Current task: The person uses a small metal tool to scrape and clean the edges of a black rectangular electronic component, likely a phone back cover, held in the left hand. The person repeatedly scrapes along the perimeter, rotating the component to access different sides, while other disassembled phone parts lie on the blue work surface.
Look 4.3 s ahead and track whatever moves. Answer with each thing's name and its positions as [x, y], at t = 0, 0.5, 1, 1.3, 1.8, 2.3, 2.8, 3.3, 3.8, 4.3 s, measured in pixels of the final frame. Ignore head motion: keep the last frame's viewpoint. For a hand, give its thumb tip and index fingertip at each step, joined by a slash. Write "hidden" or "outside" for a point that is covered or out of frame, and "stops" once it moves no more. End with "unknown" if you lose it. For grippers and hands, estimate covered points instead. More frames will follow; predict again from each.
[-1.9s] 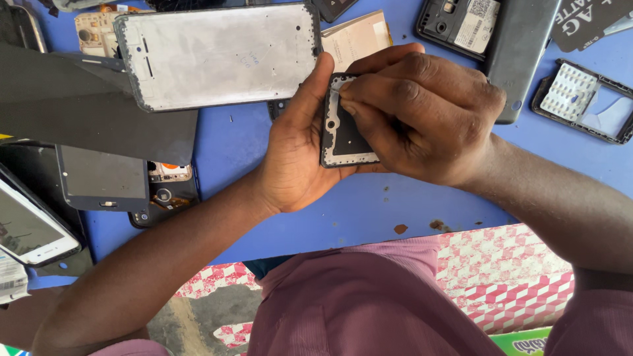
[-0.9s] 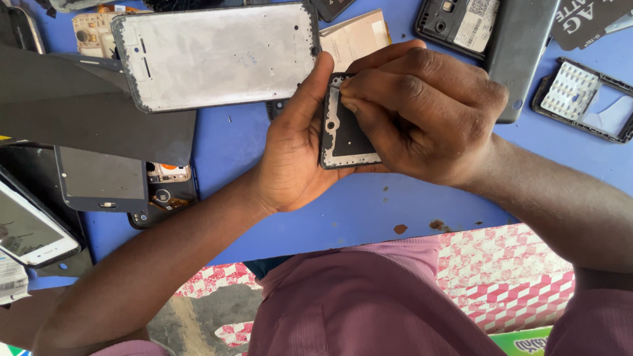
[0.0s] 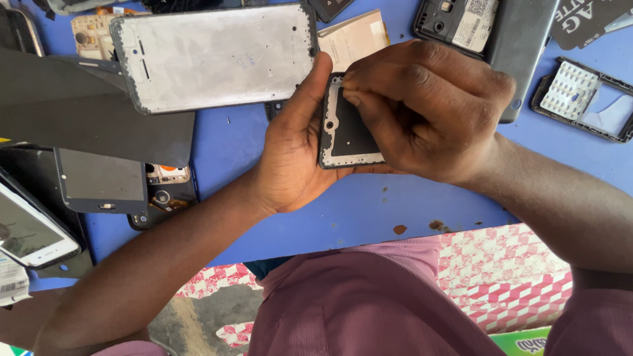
black and silver phone frame: [355, 133] [357, 132] [358, 131] [358, 131] [361, 130] [361, 130] [362, 129] [359, 128] [368, 118] [352, 129]
small thin metal tool: [341, 85] [345, 80] [346, 77] [346, 78] [349, 76] [341, 77] [347, 75] [349, 65] [377, 63] [342, 85]
left hand: [310, 62]/[388, 87] [313, 61]/[387, 87] [312, 64]/[387, 80] [313, 62]/[387, 79] [313, 63]/[387, 83] [312, 60]/[388, 80] [310, 60]/[388, 87] [309, 62]/[383, 71] [307, 58]/[385, 47] [314, 52]/[392, 51]
right hand: [361, 82]/[362, 81] [364, 75]/[370, 76] [365, 77]/[369, 74] [366, 78]/[370, 76] [371, 75]/[370, 72] [362, 75]/[361, 75] [368, 70]/[373, 77] [372, 79]/[378, 73] [398, 62]/[402, 63] [354, 89]/[362, 75]

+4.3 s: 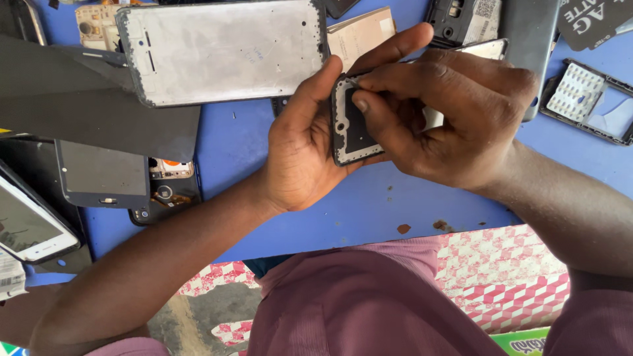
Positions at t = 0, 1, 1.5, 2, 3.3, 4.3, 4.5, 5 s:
left hand: [327, 51]/[405, 51] [331, 57]/[398, 62] [331, 58]/[398, 71] [328, 62]/[400, 63] [329, 61]/[403, 70] [334, 49]/[415, 49] stops
right hand: [366, 89]/[375, 75] [359, 90]/[376, 83] [358, 97]/[371, 89] [361, 90]/[377, 79] [358, 105]/[377, 90] [361, 103]/[377, 90] [360, 87]/[377, 79] [360, 93]/[376, 83]

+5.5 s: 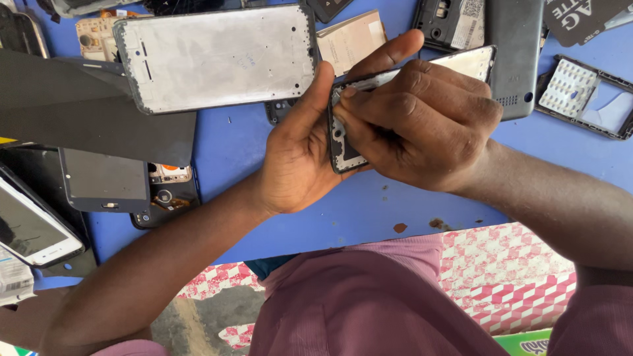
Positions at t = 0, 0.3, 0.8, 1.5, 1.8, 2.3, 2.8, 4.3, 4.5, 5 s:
small thin metal tool: [337, 103] [337, 106] [342, 100] [340, 104] [339, 102] [344, 99] [343, 95] [343, 97] [338, 104] [352, 92]
left hand: [316, 64]/[400, 52] [317, 66]/[399, 52] [318, 66]/[395, 69] [317, 67]/[395, 66] [319, 65]/[395, 69] [319, 67]/[392, 72] [317, 70]/[388, 74] [317, 69]/[390, 73] [317, 67]/[387, 73] [322, 55]/[400, 54]
right hand: [343, 106]/[358, 99] [345, 115]/[366, 109] [348, 107]/[367, 101] [347, 109]/[365, 108] [343, 111]/[368, 106] [350, 99]/[365, 95] [347, 100]/[371, 98] [349, 103]/[372, 101] [343, 108]/[362, 103] [361, 101]/[375, 88]

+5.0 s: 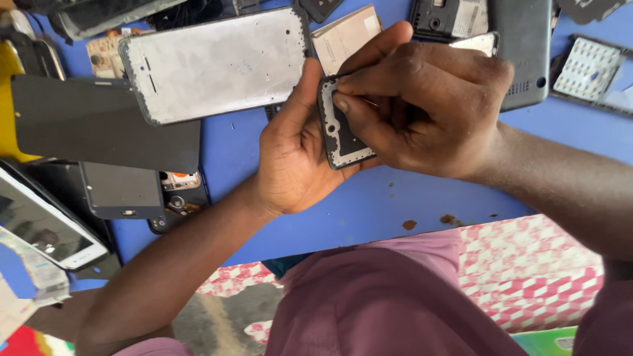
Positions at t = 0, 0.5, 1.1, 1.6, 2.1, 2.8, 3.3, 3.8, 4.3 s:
small thin metal tool: [335, 90] [341, 83] [333, 96] [340, 109] [336, 91] [336, 100] [340, 90] [337, 98] [340, 91]
left hand: [304, 56]/[386, 47] [311, 51]/[393, 49] [307, 46]/[390, 44] [309, 49]/[391, 55] [305, 61]/[382, 81] [306, 63]/[380, 78] [306, 61]/[377, 85] stops
right hand: [346, 97]/[357, 84] [350, 92]/[363, 80] [338, 107]/[354, 94] [351, 114]/[359, 103] [345, 100]/[359, 87] [351, 101]/[355, 92] [355, 92]/[362, 84] [347, 98]/[355, 86] [353, 92]/[362, 86]

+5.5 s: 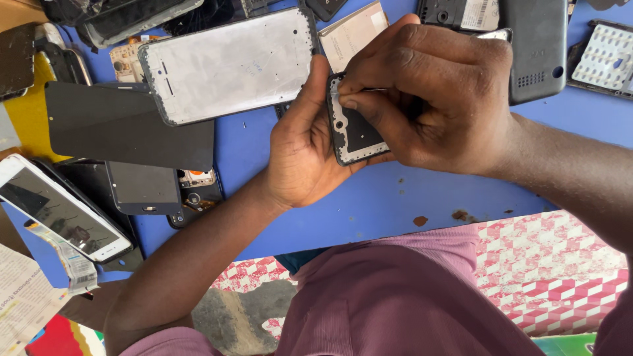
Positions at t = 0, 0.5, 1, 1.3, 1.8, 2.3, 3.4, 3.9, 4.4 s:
small thin metal tool: [338, 94] [338, 95] [339, 84] [337, 94] [338, 78] [339, 87] [337, 89] [342, 80] [350, 86]
left hand: [309, 64]/[381, 87] [309, 64]/[381, 87] [308, 58]/[388, 58] [309, 61]/[388, 68] [308, 58]/[396, 49] [308, 60]/[389, 66] [309, 65]/[389, 81] [308, 63]/[386, 67] [317, 55]/[391, 37]
right hand: [351, 93]/[358, 83] [355, 93]/[360, 85] [355, 84]/[365, 78] [352, 95]/[362, 84] [358, 78]/[370, 75] [350, 85]/[363, 78] [348, 85]/[360, 78] [360, 82]/[368, 76] [381, 87]/[380, 76]

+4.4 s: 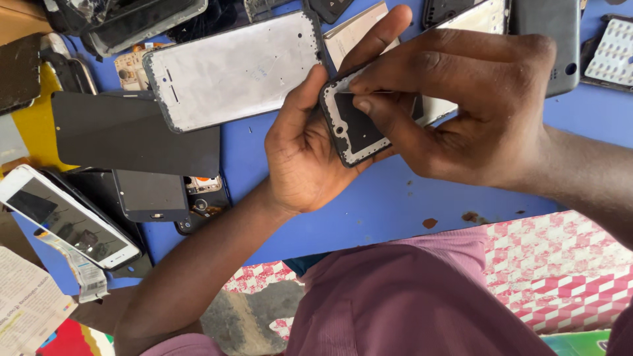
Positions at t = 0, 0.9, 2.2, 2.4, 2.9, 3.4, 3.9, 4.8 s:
black and silver phone frame: [364, 126] [364, 143] stops
left hand: [313, 62]/[387, 42] [324, 81]/[388, 78] [323, 82]/[395, 86] [323, 81]/[389, 78] [321, 81]/[387, 107] [319, 75]/[392, 66] [321, 83]/[386, 109] [320, 79]/[392, 90]
right hand: [377, 92]/[375, 82] [358, 113]/[364, 102] [355, 109]/[364, 100] [356, 105]/[365, 99] [347, 107]/[360, 101] [354, 104]/[363, 97] stops

